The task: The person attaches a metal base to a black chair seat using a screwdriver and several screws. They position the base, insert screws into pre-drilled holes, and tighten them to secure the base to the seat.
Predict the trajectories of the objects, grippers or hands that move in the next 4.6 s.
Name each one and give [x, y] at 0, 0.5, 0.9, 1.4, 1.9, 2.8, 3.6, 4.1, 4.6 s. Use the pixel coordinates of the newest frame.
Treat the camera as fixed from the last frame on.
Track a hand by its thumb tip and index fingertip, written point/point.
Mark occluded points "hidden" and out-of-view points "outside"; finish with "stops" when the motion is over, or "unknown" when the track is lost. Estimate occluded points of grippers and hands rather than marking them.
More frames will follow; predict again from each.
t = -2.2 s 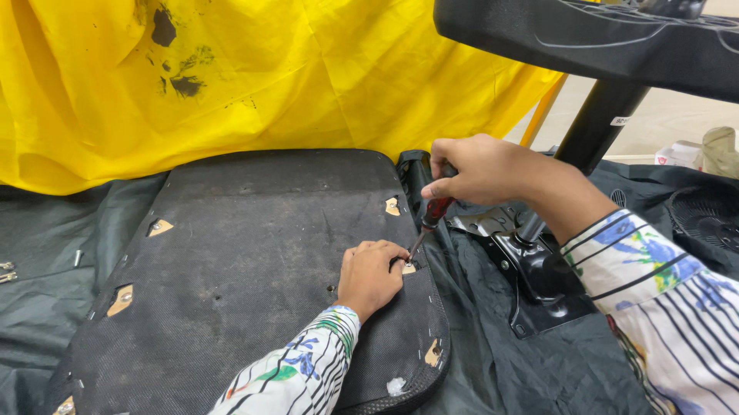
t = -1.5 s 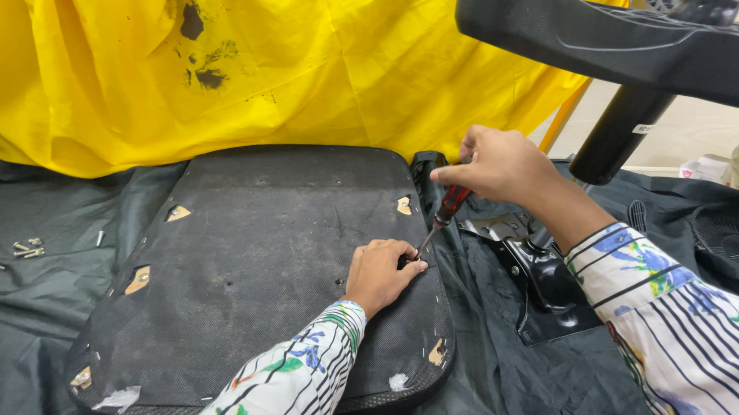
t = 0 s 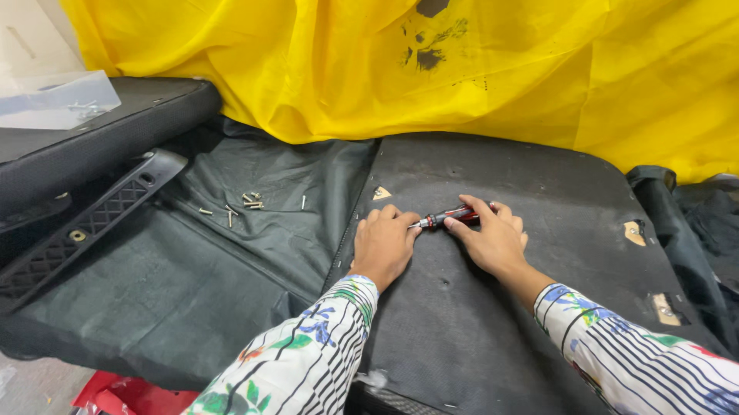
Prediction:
red and black screwdriver: [442, 219] [428, 202] [429, 215] stops
small metal screw: hidden hidden hidden hidden hidden [256, 194] [256, 194] [261, 198] [288, 183]
left hand: [419, 229]/[418, 222] [416, 217]/[416, 207] [414, 220]/[411, 202] [406, 215]/[402, 191] [302, 198]/[299, 178] [264, 202]/[264, 190] [261, 197]/[265, 188] [258, 199]/[262, 188] [252, 197]/[254, 185]
right hand: [448, 224]/[464, 198] [443, 214]/[474, 183] [441, 215]/[471, 185] [414, 206]/[427, 185] [307, 182]/[313, 179] [274, 204]/[283, 194] [271, 200]/[281, 186] [271, 209]/[275, 202] [296, 191]/[304, 179]

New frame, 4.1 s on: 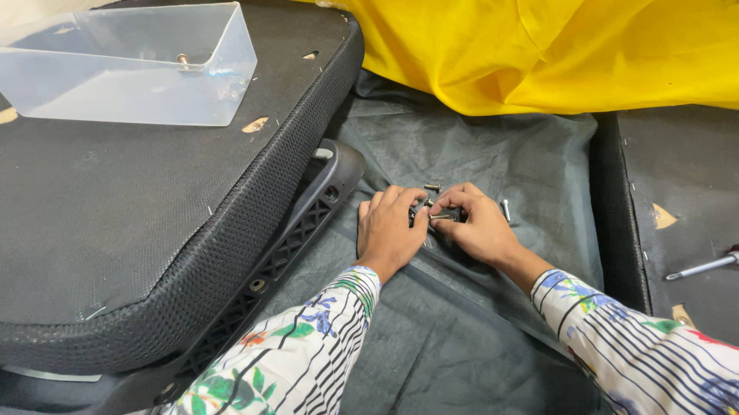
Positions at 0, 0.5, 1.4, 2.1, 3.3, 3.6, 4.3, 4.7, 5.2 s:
small metal screw: [440, 216] [482, 196] outside outside outside outside outside outside outside
left hand: [425, 212]/[424, 196] [430, 216]/[433, 199] [695, 306]/[694, 253] [716, 323]/[696, 289] outside outside outside outside outside
right hand: [437, 224]/[436, 212] [475, 200]/[478, 181] [716, 272]/[729, 255] outside outside outside outside outside outside

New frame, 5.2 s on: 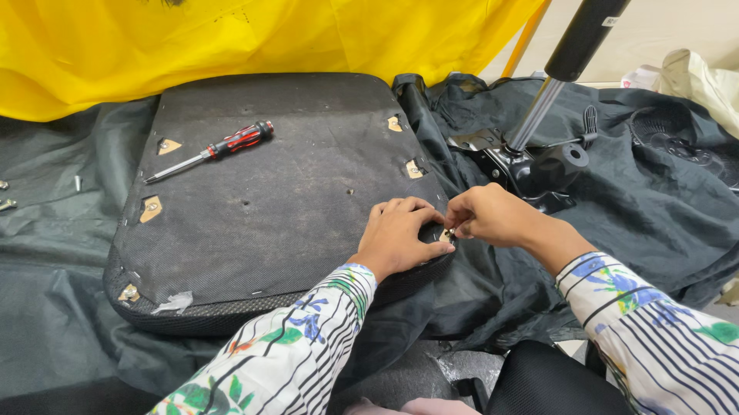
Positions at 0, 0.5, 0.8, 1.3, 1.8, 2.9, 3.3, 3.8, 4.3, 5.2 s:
left hand: [451, 251]/[442, 224] [452, 251]/[439, 221] [452, 252]/[443, 224] [449, 250]/[439, 222] [448, 251]/[438, 223] [450, 249]/[437, 219] [449, 249]/[437, 222] [448, 249]/[437, 222] [442, 241]/[423, 208] [241, 169]/[225, 138]
right hand: [462, 234]/[452, 226] [453, 228]/[448, 219] [455, 230]/[452, 225] [457, 233]/[447, 224] [453, 216]/[456, 218] [442, 216]/[462, 228] [449, 235]/[448, 227] [455, 234]/[453, 230] [420, 216]/[434, 227] [242, 162]/[239, 136]

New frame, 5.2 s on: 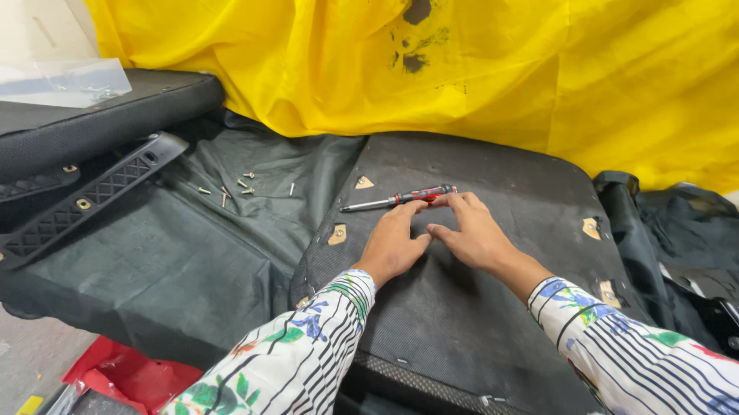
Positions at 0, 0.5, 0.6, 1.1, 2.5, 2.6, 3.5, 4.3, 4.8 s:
red and black screwdriver: [401, 199] [401, 199] [411, 203] [414, 205] outside outside outside outside outside
small metal screw: hidden hidden hidden hidden [666, 396] [666, 396] [656, 391] [687, 405] [698, 414]
left hand: [430, 236]/[425, 203] [421, 216]/[410, 187] [416, 210]/[409, 192] [419, 209]/[410, 195] [656, 414]/[639, 367] outside/[656, 379] [672, 413]/[658, 390] [680, 411]/[665, 396] outside/[667, 402]
right hand: [432, 228]/[436, 204] [424, 223]/[415, 189] [425, 216]/[421, 197] [428, 215]/[431, 201] outside outside outside outside outside

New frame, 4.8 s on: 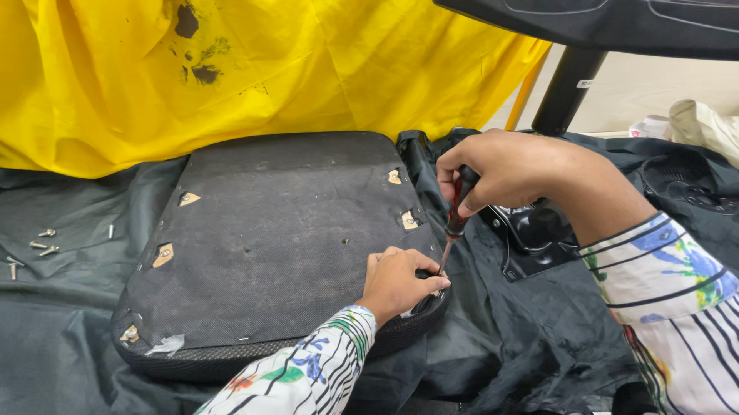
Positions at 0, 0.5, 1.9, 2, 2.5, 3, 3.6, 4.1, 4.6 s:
red and black screwdriver: [457, 220] [460, 221] [480, 232] [476, 229] [480, 227] [464, 221] [458, 226] [466, 225] [462, 219]
right hand: [459, 217]/[456, 202] [439, 196]/[476, 191] [478, 202]/[523, 208] [482, 224]/[482, 180] [503, 218]/[503, 189] [454, 216]/[457, 170] [457, 224]/[453, 197] [468, 226]/[454, 172] [456, 214]/[464, 170]

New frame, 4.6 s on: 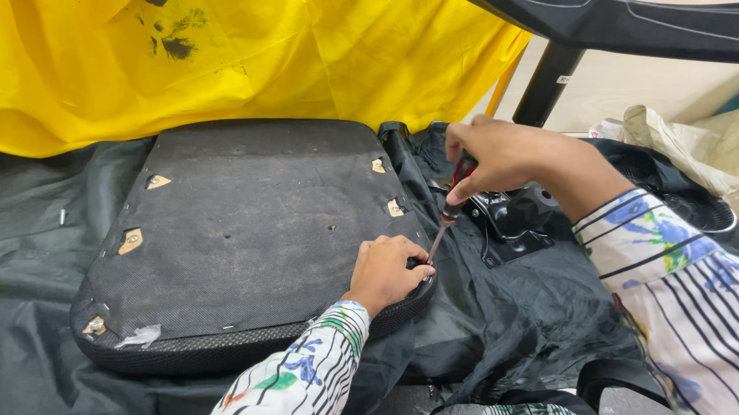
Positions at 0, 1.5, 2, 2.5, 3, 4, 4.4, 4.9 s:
right hand: [449, 201]/[456, 159] [452, 195]/[480, 183] [447, 175]/[481, 173] [447, 195]/[467, 179] [449, 198]/[444, 163] [468, 183]/[495, 176] [453, 181]/[488, 180] [460, 203]/[471, 185]

